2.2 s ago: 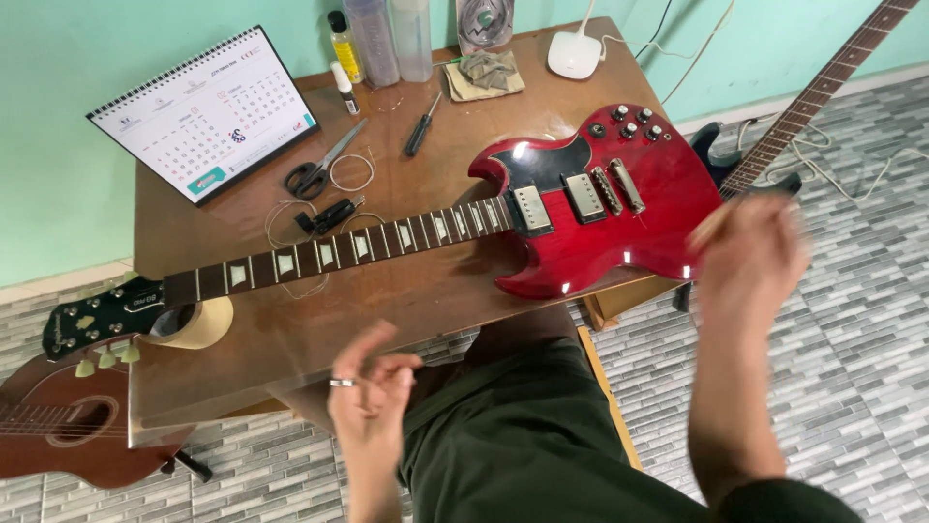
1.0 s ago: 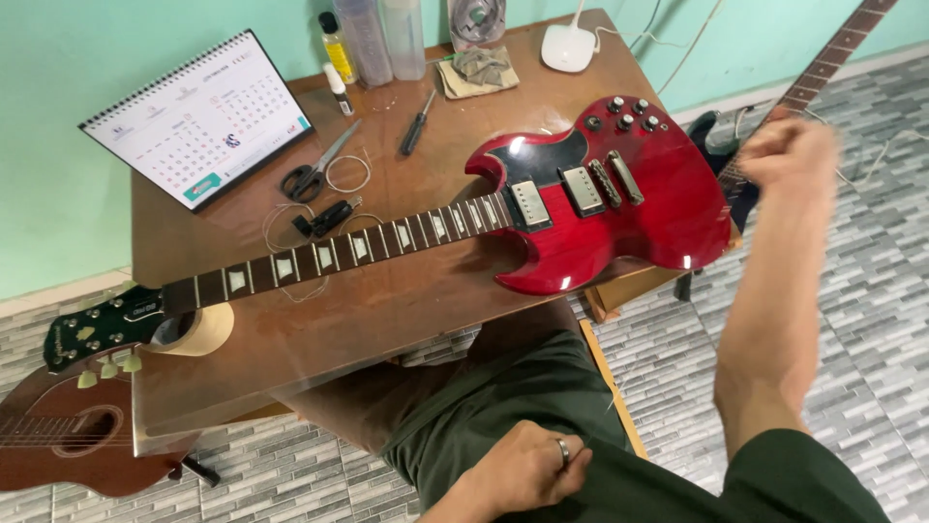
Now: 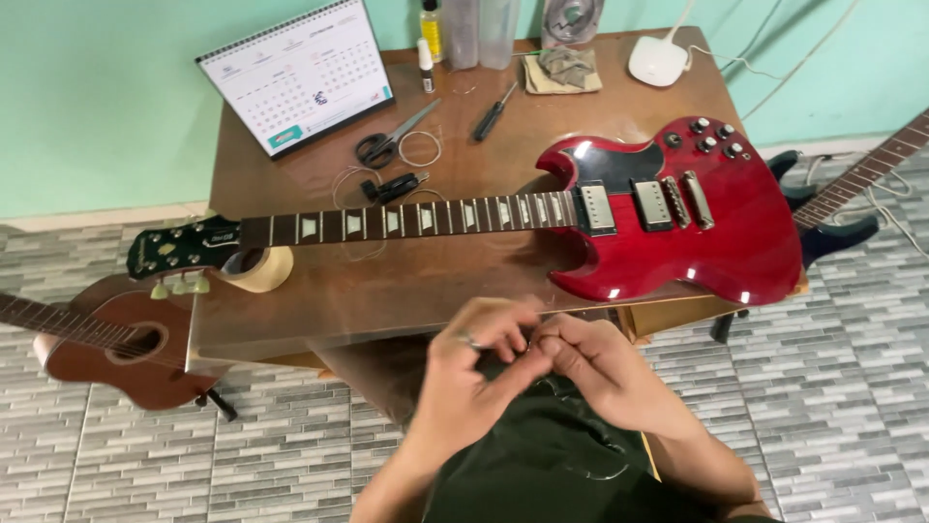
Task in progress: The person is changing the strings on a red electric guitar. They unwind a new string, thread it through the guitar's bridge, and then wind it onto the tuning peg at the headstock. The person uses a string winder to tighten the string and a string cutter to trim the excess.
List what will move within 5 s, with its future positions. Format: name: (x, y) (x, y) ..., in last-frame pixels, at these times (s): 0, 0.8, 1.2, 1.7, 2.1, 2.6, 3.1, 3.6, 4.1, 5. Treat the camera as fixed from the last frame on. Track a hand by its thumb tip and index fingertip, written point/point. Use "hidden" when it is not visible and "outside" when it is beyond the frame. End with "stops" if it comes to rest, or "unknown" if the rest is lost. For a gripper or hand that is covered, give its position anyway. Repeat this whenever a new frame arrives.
thin metal guitar string: (581, 429) (542, 361) (549, 353) (551, 340) (536, 336) (546, 355) (549, 329) (534, 331) (547, 339) (549, 333)
left hand: (539, 363)/(521, 300) (509, 339)/(514, 325) (463, 307)/(481, 295) (459, 308)/(476, 294) (461, 323)/(479, 306) (484, 322)/(500, 308) (507, 311)/(518, 303) (488, 315)/(457, 281) (543, 347)/(541, 331) (524, 337)/(532, 342)
right hand: (550, 339)/(537, 357) (579, 332)/(558, 337) (630, 330)/(618, 351) (636, 338)/(624, 354) (590, 360)/(574, 359) (576, 384)/(560, 343) (567, 334)/(569, 322) (563, 317)/(558, 338) (557, 329)/(562, 349) (583, 342)/(562, 349)

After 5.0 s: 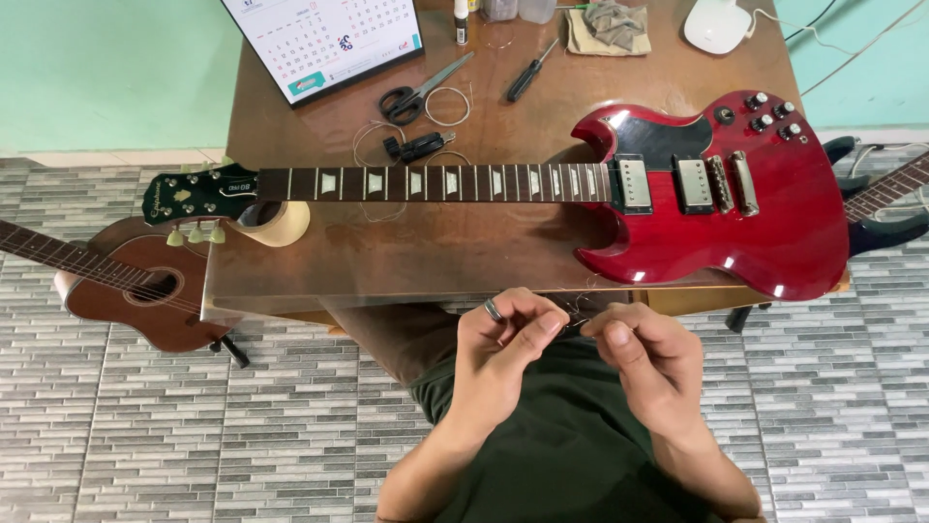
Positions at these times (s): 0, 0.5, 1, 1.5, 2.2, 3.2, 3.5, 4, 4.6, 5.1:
thin metal guitar string: (581, 315) (583, 330) (578, 318) (614, 333) (602, 317) (593, 319) (592, 328) (595, 317) (603, 315) (549, 322)
left hand: (555, 317)/(563, 323) (545, 315)/(562, 320) (527, 306)/(544, 309) (582, 318)/(596, 321) (575, 317)/(587, 318) (587, 336)/(589, 320) (583, 327)/(587, 317) (575, 327)/(586, 305) (565, 316)/(575, 298) (528, 313)/(541, 293)
right hand: (617, 328)/(591, 333) (638, 333)/(623, 333) (729, 337)/(727, 319) (669, 350)/(667, 329) (585, 346)/(602, 322) (599, 341)/(601, 332) (603, 339)/(604, 332) (600, 340)/(608, 331) (647, 303)/(658, 300) (542, 354)/(547, 345)

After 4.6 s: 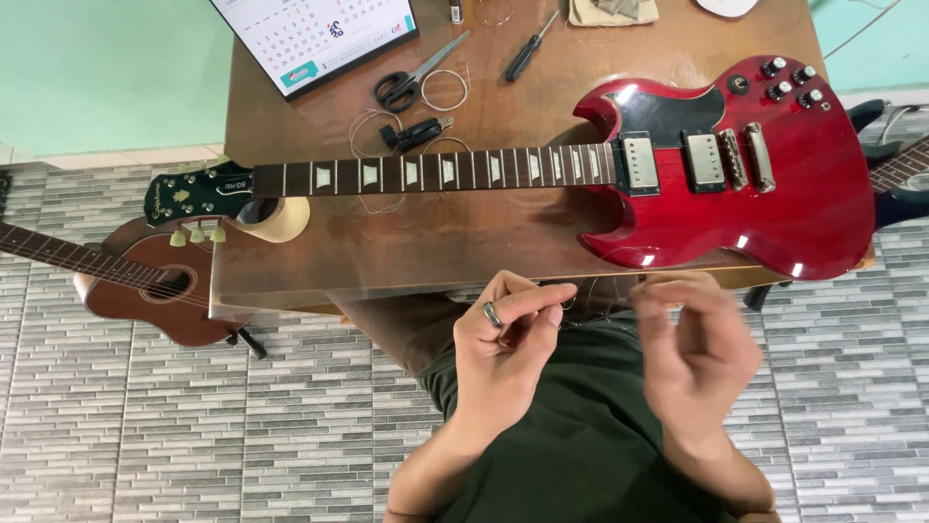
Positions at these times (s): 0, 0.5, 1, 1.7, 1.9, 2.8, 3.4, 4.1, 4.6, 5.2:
thin metal guitar string: (598, 308) (545, 315) (539, 312) (514, 325) (449, 306) (428, 315) (492, 304) (490, 313) (481, 328) (503, 323)
black string winder and cutter: (412, 135) (412, 135) (412, 135) (412, 135) (412, 135) (433, 85) (547, 298) (538, 391) (543, 473) (530, 379)
left hand: (558, 310)/(567, 292) (524, 306)/(536, 284) (520, 313)/(532, 290) (475, 308)/(481, 285) (425, 306)/(430, 285) (399, 310)/(403, 291) (456, 294)/(460, 274) (454, 307)/(452, 290) (445, 321)/(444, 303) (489, 356)/(491, 349)
right hand: (646, 293)/(657, 290) (538, 348)/(542, 339) (541, 328)/(543, 325) (572, 350)/(529, 281) (497, 173)/(491, 168) (460, 92)/(463, 81) (549, 294)/(534, 261) (541, 388)/(528, 387) (527, 470)/(498, 468) (530, 405)/(509, 320)

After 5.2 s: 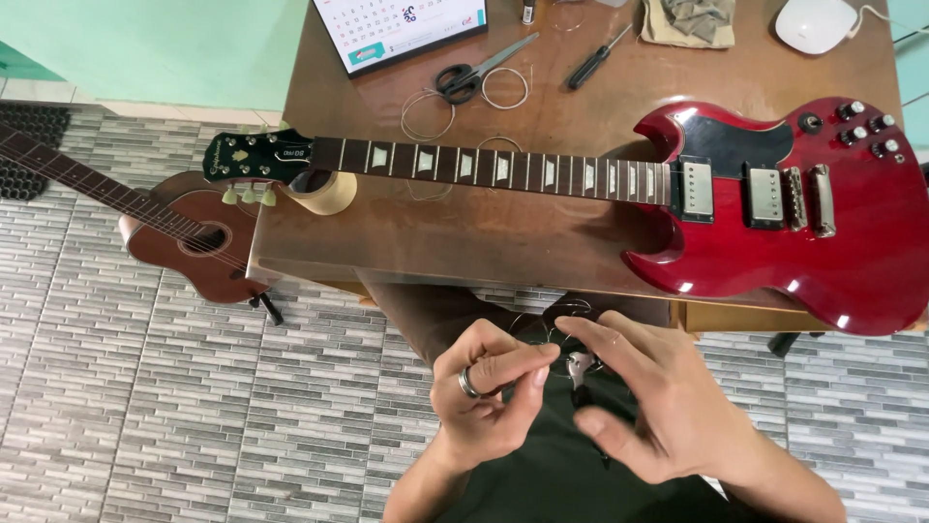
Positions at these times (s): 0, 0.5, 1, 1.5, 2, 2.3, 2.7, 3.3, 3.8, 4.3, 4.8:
thin metal guitar string: (559, 327) (566, 328) (555, 267) (534, 240) (503, 237) (489, 247) (532, 283) (571, 331) (579, 321) (528, 332) (486, 322)
black string winder and cutter: (582, 386) (570, 393) (567, 285) (546, 247) (567, 234) (570, 229) (574, 220) stops
left hand: (538, 357)/(547, 351) (541, 364)/(553, 361) (542, 265)/(555, 255) (533, 231)/(541, 223) (484, 219)/(486, 207) (463, 237)/(464, 226) (514, 287)/(513, 278) (540, 296)/(531, 281) (502, 331)/(515, 319) (401, 339)/(410, 333) (402, 323)/(409, 314)
right hand: (578, 413)/(562, 325) (550, 426)/(550, 329) (548, 301)/(554, 287) (531, 259)/(546, 263) (555, 244)/(577, 234) (563, 200)/(566, 204) (544, 291)/(545, 255) (606, 324)/(592, 326) (712, 266)/(686, 270) (712, 278)/(695, 264) (799, 249)/(812, 234)

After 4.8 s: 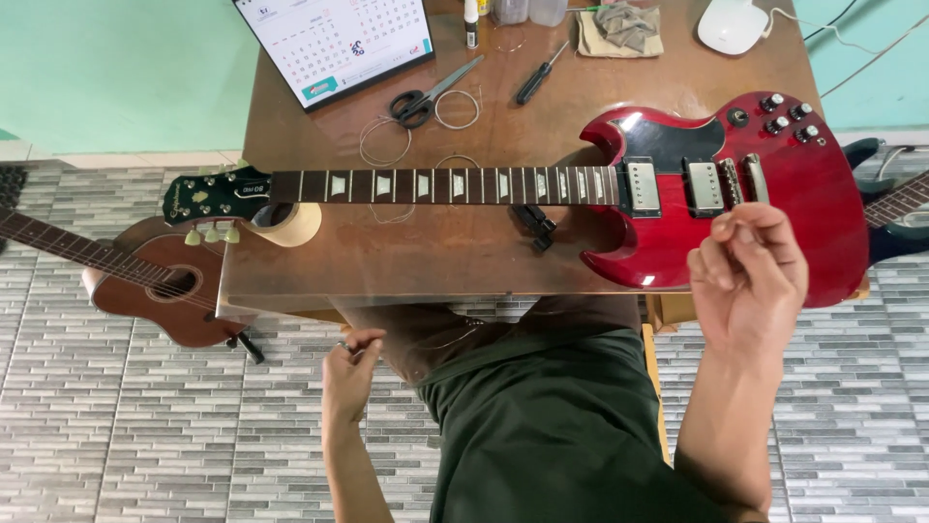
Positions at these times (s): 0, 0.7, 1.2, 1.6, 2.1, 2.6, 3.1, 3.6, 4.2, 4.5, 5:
thin metal guitar string: (457, 331) (535, 334) (557, 311) (631, 286) (596, 263) (563, 291) (547, 296) (542, 295) (460, 276) (464, 279) (503, 322)
left hand: (379, 344)/(385, 334) (512, 355)/(508, 324) (528, 314)/(528, 296) (619, 305)/(610, 262) (565, 284)/(556, 269) (300, 299)/(287, 301) (278, 316)/(267, 317) (293, 319)/(283, 322) (369, 304)/(356, 295) (408, 295)/(389, 280) (494, 327)/(477, 309)
right hand: (731, 229)/(738, 213) (733, 247)/(742, 236) (733, 255)/(741, 241) (687, 259)/(692, 247) (688, 266)/(692, 257) (874, 255)/(890, 252) (906, 258)/(886, 285) (894, 254)/(875, 283) (685, 238)/(675, 233) (625, 255)/(623, 247) (509, 330)/(519, 291)

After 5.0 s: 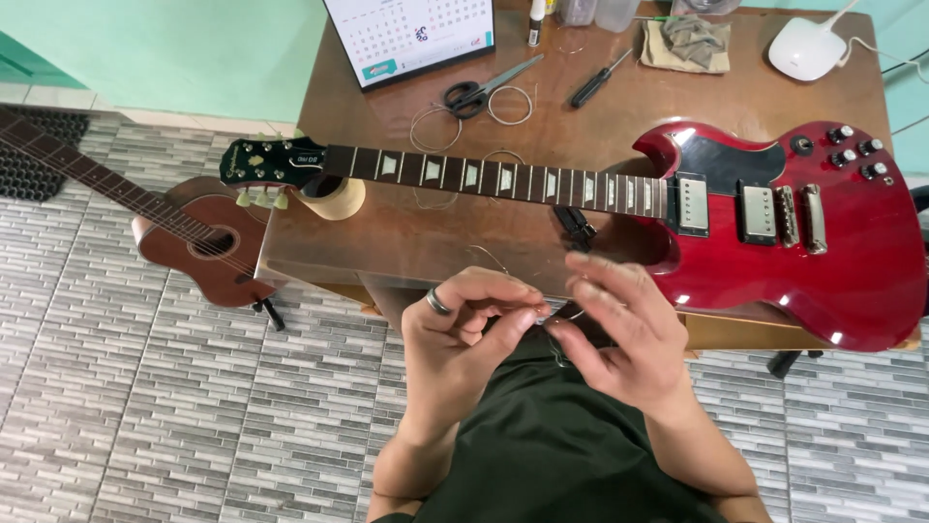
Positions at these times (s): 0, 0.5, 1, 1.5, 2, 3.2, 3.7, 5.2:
thin metal guitar string: (549, 312) (560, 338) (581, 297) (600, 261) (638, 256) (605, 261) (626, 240) (580, 333)
left hand: (541, 315)/(527, 295) (547, 315)/(537, 293) (557, 326)/(565, 242) (523, 304)/(510, 294) (581, 293)/(550, 219) (593, 231)/(610, 233) (496, 212)/(504, 227) (552, 314)/(560, 310)
right hand: (550, 322)/(568, 284) (586, 334)/(575, 330) (620, 283)/(601, 277) (651, 272)/(633, 264) (655, 278)/(637, 269) (635, 247)/(619, 263) (754, 244)/(753, 257) (608, 338)/(623, 319)

